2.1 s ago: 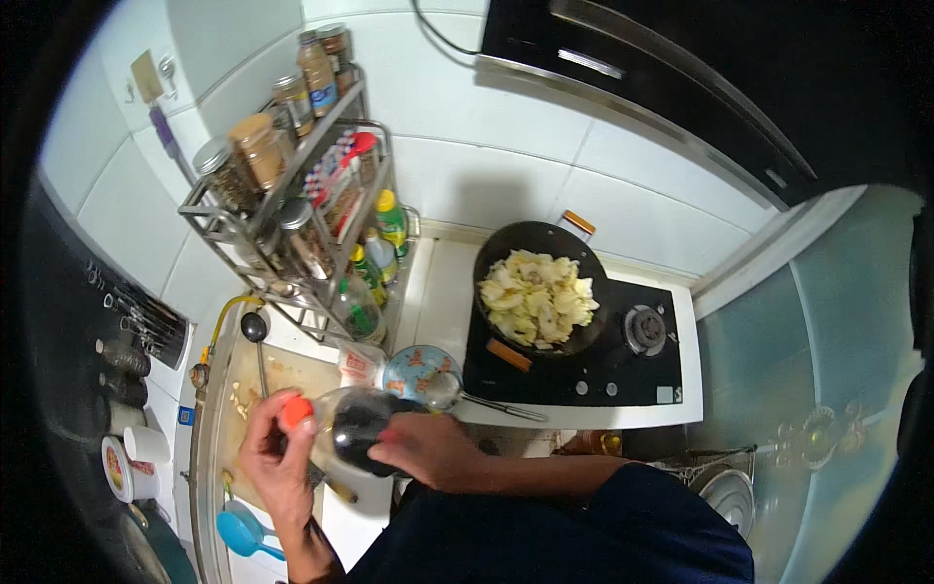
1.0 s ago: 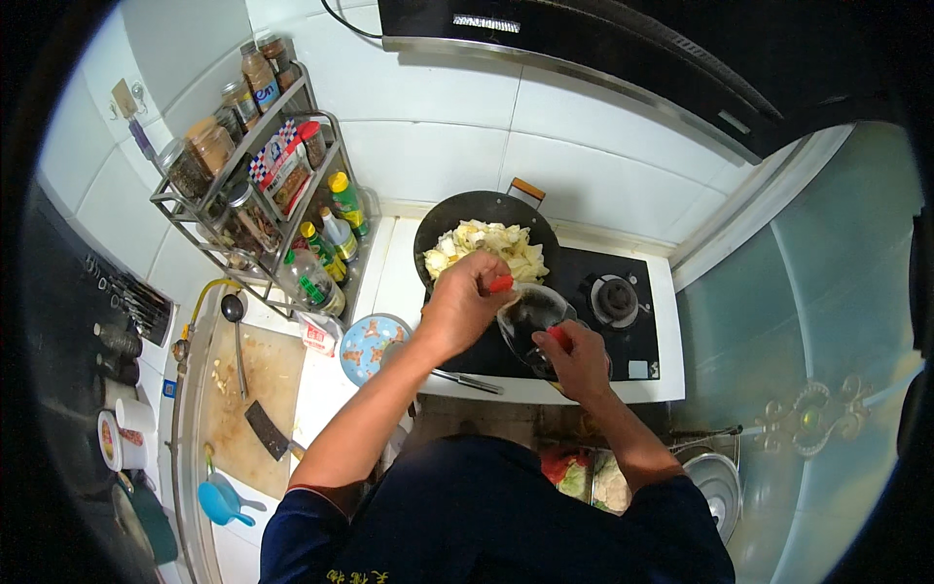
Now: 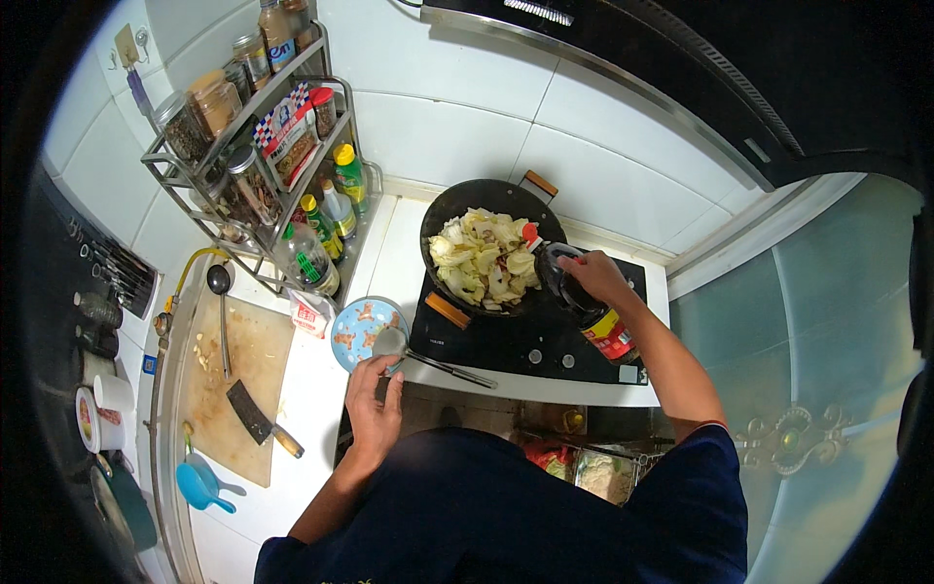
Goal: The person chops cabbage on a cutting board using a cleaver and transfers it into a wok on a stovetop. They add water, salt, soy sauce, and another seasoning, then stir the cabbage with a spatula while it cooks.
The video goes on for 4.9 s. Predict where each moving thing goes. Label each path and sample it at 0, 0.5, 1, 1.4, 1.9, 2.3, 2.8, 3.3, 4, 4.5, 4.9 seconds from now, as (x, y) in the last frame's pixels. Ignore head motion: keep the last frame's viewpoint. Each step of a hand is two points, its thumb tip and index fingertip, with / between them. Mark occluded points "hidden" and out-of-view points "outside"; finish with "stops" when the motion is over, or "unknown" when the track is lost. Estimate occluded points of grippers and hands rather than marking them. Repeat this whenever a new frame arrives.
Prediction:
soy sauce bottle with red cap: (584, 299) (585, 292) (581, 297) (575, 300) (573, 295) (495, 325) (308, 361) (211, 299) (232, 269) stops
tan seasoning jar with handle: (217, 102) (217, 102) (217, 102) (217, 102) (217, 102) (217, 102) (217, 102) (217, 102) (217, 102) (213, 90) (492, 113)
left hand: (400, 377)/(394, 362) (402, 378)/(398, 361) (411, 381)/(415, 389) (401, 379)/(399, 361) (407, 381)/(401, 362) (462, 398)/(459, 357) (285, 359)/(249, 322) (163, 359)/(161, 351) (242, 406)/(226, 391) (298, 401)/(282, 385) (338, 397)/(330, 386)
right hand: (559, 260)/(577, 280) (562, 248)/(582, 266) (560, 254)/(580, 276) (551, 257)/(571, 279) (574, 249)/(579, 276) (513, 322)/(520, 344) (316, 367)/(332, 374) (215, 298)/(225, 307) (218, 329)/(215, 300) (238, 72)/(246, 87) (561, 94)/(547, 124)

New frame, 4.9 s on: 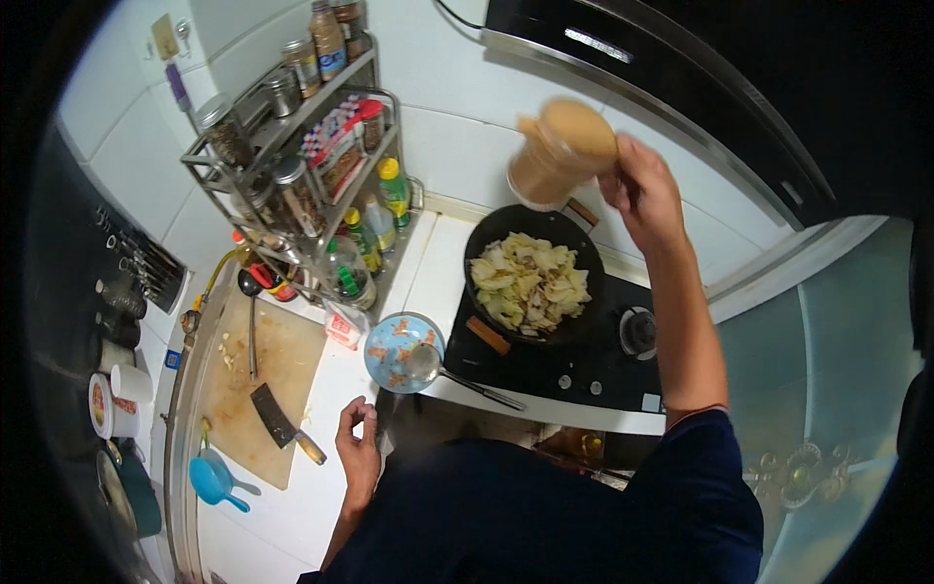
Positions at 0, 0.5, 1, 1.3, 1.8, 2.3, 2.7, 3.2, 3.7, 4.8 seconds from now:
tan seasoning jar with handle: (559, 153) (572, 229) (554, 248) (574, 256) (582, 235) (426, 120) (265, 96) (266, 105) stops
green and yellow sauce bottle: (363, 239) (363, 239) (363, 239) (363, 239) (363, 239) (363, 239) (363, 239) (363, 239) (391, 219) (546, 355)
left hand: (372, 412)/(364, 400) (410, 420)/(406, 415) (404, 404)/(408, 400) (406, 406)/(396, 386) (412, 403)/(412, 400) (410, 400)/(412, 403) (370, 405)/(369, 395) (355, 402)/(359, 396) (367, 362)/(362, 352) (499, 362)/(501, 318)
right hand: (625, 140)/(608, 168) (591, 219)/(588, 235) (566, 248)/(573, 258) (580, 246)/(594, 262) (593, 222)/(601, 243) (479, 124)/(469, 140) (282, 74)/(286, 102) (375, 224)/(384, 213) (387, 211)/(405, 205) (561, 392)/(578, 336)

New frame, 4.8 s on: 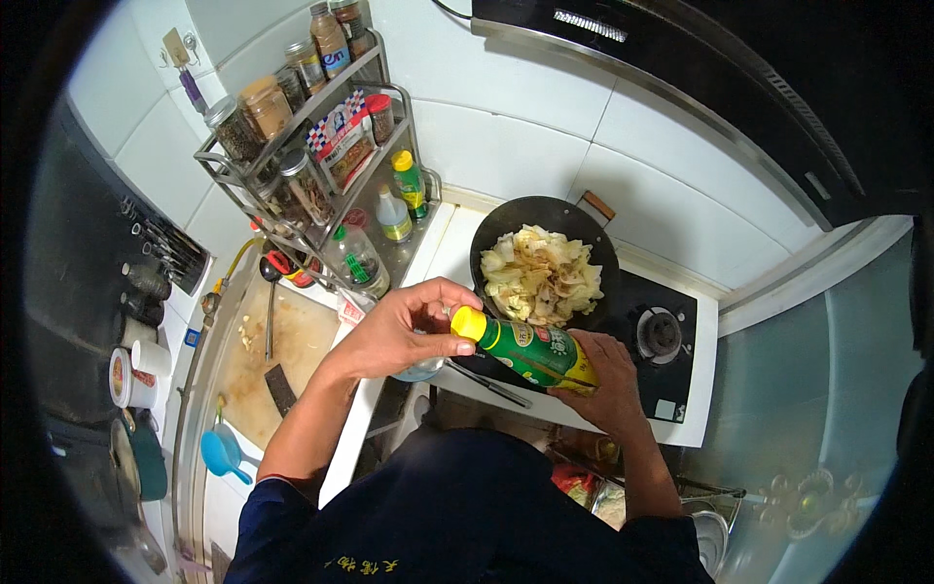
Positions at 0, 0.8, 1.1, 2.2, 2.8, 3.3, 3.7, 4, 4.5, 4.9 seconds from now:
green and yellow sauce bottle: (531, 350) (594, 268) (616, 208) (582, 204) (587, 207) (582, 204) (568, 221) (571, 209) (571, 202) (577, 200)
left hand: (472, 353)/(479, 309) (617, 299)/(628, 235) (616, 247)/(605, 193) (585, 213)/(584, 183) (583, 218)/(585, 180) (582, 223)/(583, 185) (575, 227)/(568, 194) (573, 224)/(567, 189) (565, 213)/(561, 180) (563, 213)/(566, 176)
right hand: (553, 390)/(572, 333) (634, 301)/(635, 239) (616, 228)/(635, 187) (573, 211)/(595, 181) (575, 214)/(599, 180) (570, 215)/(598, 183) (563, 225)/(585, 194) (562, 220)/(585, 191) (551, 219)/(581, 181) (551, 216)/(586, 178)

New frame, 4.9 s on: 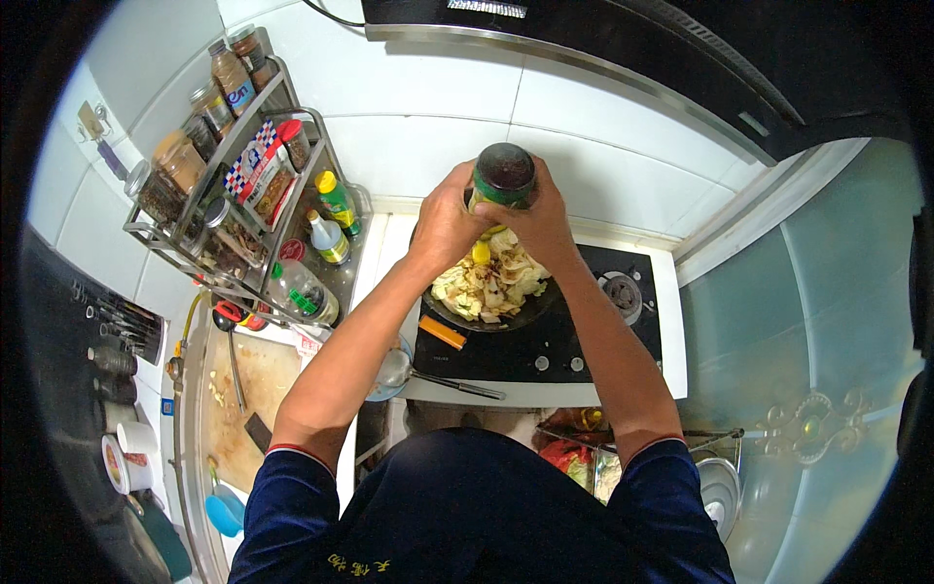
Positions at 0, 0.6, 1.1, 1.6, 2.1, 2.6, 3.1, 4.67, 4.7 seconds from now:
green and yellow sauce bottle: (499, 187) (496, 203) (499, 199) (501, 200) (511, 206) (498, 242) (513, 219) (513, 201) (514, 200)
left hand: (489, 203)/(484, 165) (499, 224)/(494, 187) (497, 223)/(493, 189) (502, 215)/(495, 191) (503, 239)/(503, 178) (571, 175)/(556, 119) (582, 127)/(547, 67) (501, 225)/(503, 190) (501, 222)/(500, 190)
right hand: (475, 209)/(506, 163) (479, 221)/(504, 174) (489, 225)/(509, 178) (493, 220)/(513, 189) (490, 226)/(513, 187) (470, 234)/(496, 188) (486, 230)/(517, 186) (501, 225)/(518, 180) (502, 226)/(518, 180)

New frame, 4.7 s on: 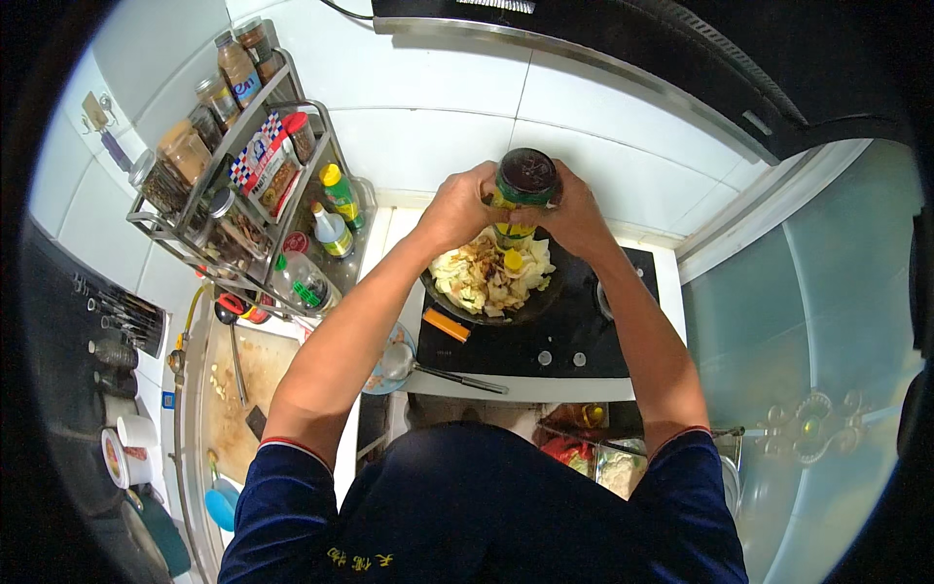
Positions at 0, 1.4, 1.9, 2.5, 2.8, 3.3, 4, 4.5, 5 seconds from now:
green and yellow sauce bottle: (521, 194) (545, 211) (543, 293) (445, 341) (371, 351) (333, 247) (321, 250) stops
metal spatula: (438, 375) (438, 375) (438, 375) (438, 375) (438, 375) (438, 375) (448, 381) (429, 374) (548, 301)
pile of chopped cabbage: (492, 273) (492, 273) (492, 273) (492, 273) (492, 273) (492, 273) (492, 273) (492, 273) (444, 273)
left hand: (508, 216)/(506, 185) (530, 238)/(528, 189) (503, 326)/(515, 283) (431, 322)/(412, 275) (358, 338)/(342, 299) (346, 403)/(334, 386) (360, 395)/(370, 396) (427, 430)/(427, 425) (440, 335)/(455, 343)
right hand: (509, 220)/(525, 175) (537, 240)/(552, 185) (557, 330)/(536, 301) (463, 392)/(455, 352) (374, 398)/(383, 358) (336, 265)/(353, 237) (422, 392)/(424, 373) (462, 398)/(466, 385) (573, 349)/(573, 320)

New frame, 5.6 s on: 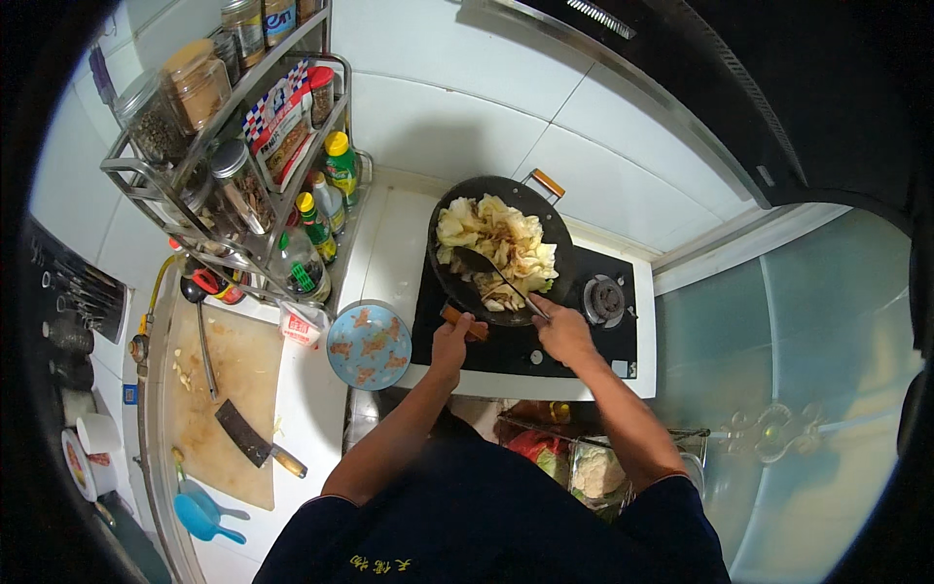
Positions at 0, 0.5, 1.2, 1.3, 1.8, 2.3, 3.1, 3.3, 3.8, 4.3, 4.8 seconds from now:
metal spatula: (511, 285) (542, 263) (538, 293) (547, 293) (513, 284) (502, 259) (525, 260) (524, 275) (564, 282) (568, 312) (560, 313)
pile of chopped cabbage: (496, 248) (483, 252) (488, 260) (490, 261) (490, 240) (495, 256) (480, 261) (486, 262) stops
single cabbage leaf: hidden hidden hidden hidden hidden hidden (456, 212) (420, 235) (420, 235) (397, 235) (393, 226)
left hand: (467, 312)/(474, 320) (459, 313)/(465, 322) (462, 311)/(467, 321) (462, 312)/(467, 320) (463, 314)/(467, 323) (463, 314)/(469, 321) (460, 314)/(466, 323) (461, 313)/(466, 322) (383, 296)/(379, 298) (383, 272)/(374, 262) (380, 264)/(373, 259)
right hand: (536, 318)/(533, 295) (560, 265)/(553, 263) (592, 317)/(579, 292) (604, 322)/(592, 295) (557, 311)/(551, 290) (564, 289)/(552, 261) (557, 275)/(554, 257) (576, 304)/(572, 284) (603, 317)/(605, 300) (603, 345)/(605, 329) (596, 342)/(595, 327)

